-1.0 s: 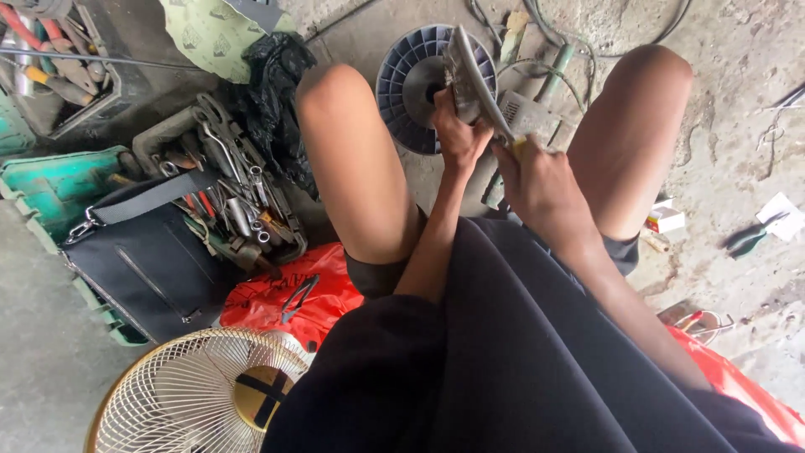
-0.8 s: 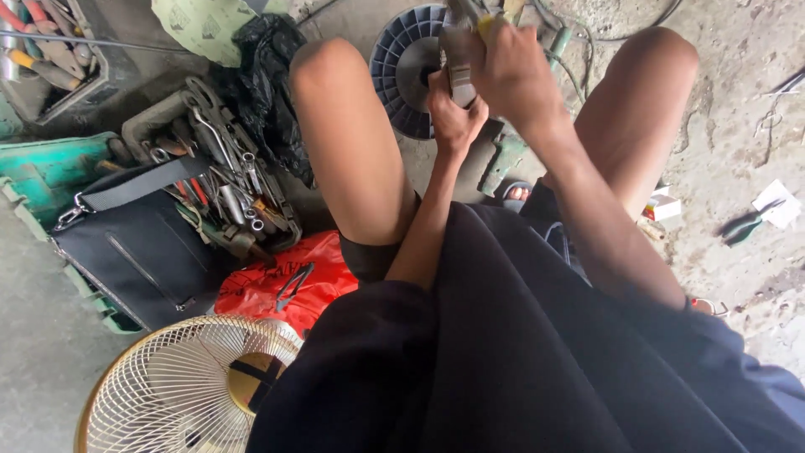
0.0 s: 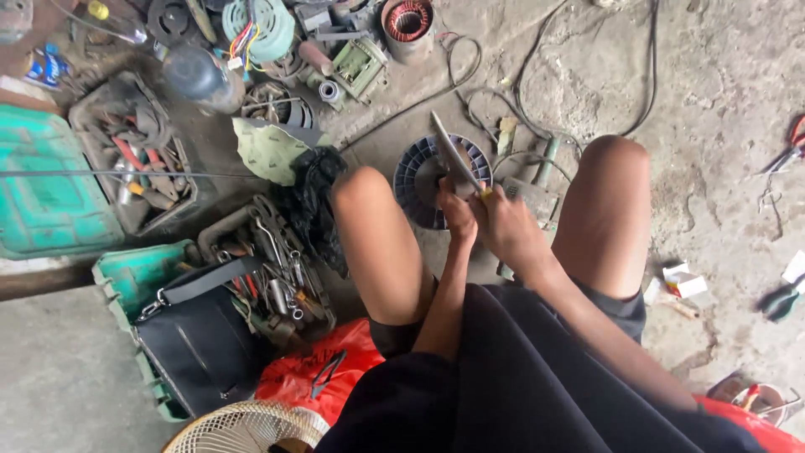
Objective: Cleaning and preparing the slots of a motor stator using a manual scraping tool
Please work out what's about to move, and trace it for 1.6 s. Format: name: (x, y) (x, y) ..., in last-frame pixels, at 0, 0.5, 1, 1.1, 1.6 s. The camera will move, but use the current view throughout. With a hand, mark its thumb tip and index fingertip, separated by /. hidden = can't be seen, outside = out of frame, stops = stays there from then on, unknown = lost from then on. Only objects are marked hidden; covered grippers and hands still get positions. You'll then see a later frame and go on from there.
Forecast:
metal file with yellow handle: (462, 162) (466, 142) (462, 140) (463, 129) (462, 132)
right hand: (471, 202)/(488, 210) (473, 189)/(488, 197) (469, 177)/(486, 186) (470, 169)/(487, 178) (475, 171)/(494, 179)

